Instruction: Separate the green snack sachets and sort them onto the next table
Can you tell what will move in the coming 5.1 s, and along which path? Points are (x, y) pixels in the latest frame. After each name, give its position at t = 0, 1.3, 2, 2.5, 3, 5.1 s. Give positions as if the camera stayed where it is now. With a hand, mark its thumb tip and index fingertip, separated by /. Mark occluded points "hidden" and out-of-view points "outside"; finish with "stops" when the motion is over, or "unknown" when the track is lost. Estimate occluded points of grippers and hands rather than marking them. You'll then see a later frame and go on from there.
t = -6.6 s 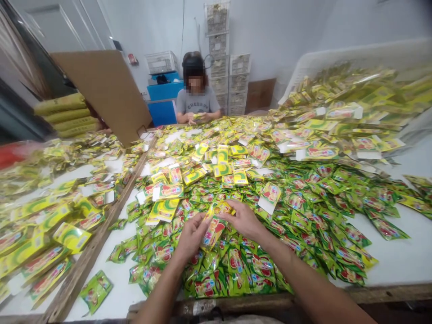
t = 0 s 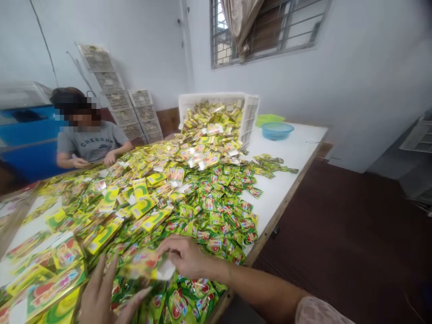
yellow snack box: (147, 265) (150, 299) (166, 297) (174, 287) (143, 315) hidden
yellow snack sachet: hidden hidden hidden (245, 223) (162, 265) hidden
left hand: (135, 289)/(119, 255) (152, 292)/(145, 292) (169, 290)/(168, 268) (175, 282)/(173, 264) (144, 299)/(145, 284) (66, 299)/(72, 291)
right hand: (173, 256)/(156, 259) (169, 253)/(175, 250) (172, 267)/(177, 268) (243, 225)/(251, 227) (160, 265)/(162, 263) (144, 247)/(129, 249)

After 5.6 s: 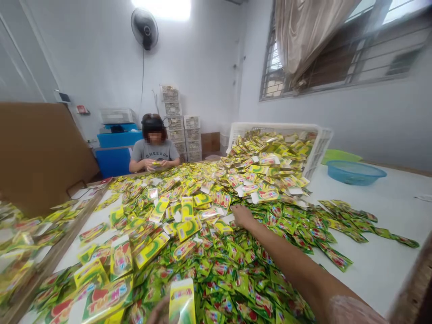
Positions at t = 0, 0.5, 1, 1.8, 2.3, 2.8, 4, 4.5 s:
yellow snack box: (175, 307) (179, 323) outside outside outside outside outside outside
yellow snack sachet: hidden (214, 239) (202, 279) (194, 298) (202, 323) outside hidden hidden
green snack sachet: hidden hidden hidden hidden hidden hidden (228, 273) (212, 301)
right hand: (233, 219)/(231, 210) (218, 221)/(219, 221) (202, 282)/(201, 272) (186, 305)/(183, 298) outside outside (218, 274)/(218, 267) (200, 299)/(205, 288)

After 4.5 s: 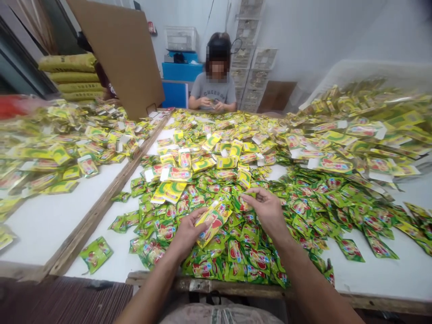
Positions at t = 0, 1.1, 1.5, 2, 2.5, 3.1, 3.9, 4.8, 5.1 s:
yellow snack box: (213, 221) (209, 230) (209, 227) hidden hidden hidden hidden hidden hidden
green snack sachet: (246, 202) (220, 215) hidden hidden hidden hidden hidden hidden hidden
yellow snack sachet: hidden hidden hidden hidden hidden (244, 189) (222, 222) (239, 221) (256, 218)
right hand: (239, 196)/(242, 195) (219, 217)/(227, 221) (215, 222)/(216, 226) (228, 192)/(227, 194) (256, 166)/(258, 164) (245, 190)/(242, 188) (222, 218)/(224, 210) (241, 217)/(239, 219) (257, 212)/(255, 215)

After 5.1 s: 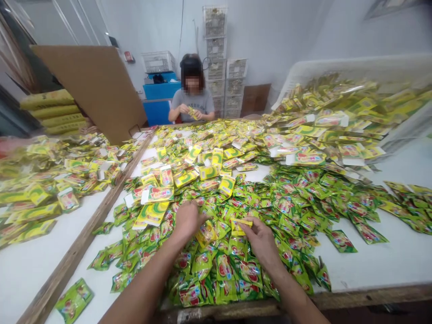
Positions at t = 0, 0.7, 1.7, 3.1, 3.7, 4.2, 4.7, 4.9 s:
yellow snack sachet: (240, 226) (214, 213) (249, 220) (222, 227) (212, 225) hidden hidden hidden
yellow snack box: (226, 185) (226, 185) hidden (203, 248) (202, 241) (190, 244) hidden hidden
left hand: (208, 213)/(199, 213) (202, 213)/(198, 213) (220, 189)/(219, 184) (205, 239)/(207, 235) (206, 237)/(205, 231) (194, 239)/(196, 236) (73, 207)/(35, 205) (150, 218)/(147, 217)
right hand: (239, 220)/(240, 223) (214, 206)/(212, 207) (248, 219)/(246, 221) (218, 227)/(215, 216) (216, 227)/(217, 224) (196, 244)/(198, 227) (209, 220)/(211, 214) (205, 232)/(203, 224)

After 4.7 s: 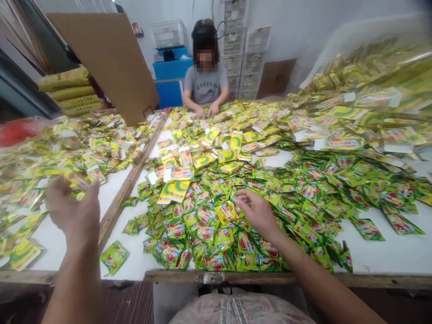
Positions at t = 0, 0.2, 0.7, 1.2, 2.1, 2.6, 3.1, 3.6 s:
yellow snack sachet: (226, 212) (225, 215) (229, 210) (225, 211) (232, 206) (242, 200) (244, 187) (239, 194)
yellow snack box: (186, 157) (186, 157) (186, 157) (186, 157) (186, 157) (212, 205) (220, 199) (224, 215)
left hand: (109, 178)/(78, 174) (177, 194)/(173, 193) (199, 207)/(199, 201) (209, 207)/(201, 215) (187, 180)/(193, 158) (208, 202)/(198, 205) (223, 204)/(216, 206) (227, 213)/(223, 209)
right hand: (233, 199)/(234, 194) (226, 211)/(225, 203) (230, 208)/(235, 212) (224, 207)/(228, 210) (230, 204)/(231, 204) (239, 199)/(242, 202) (241, 186)/(243, 188) (234, 195)/(236, 195)

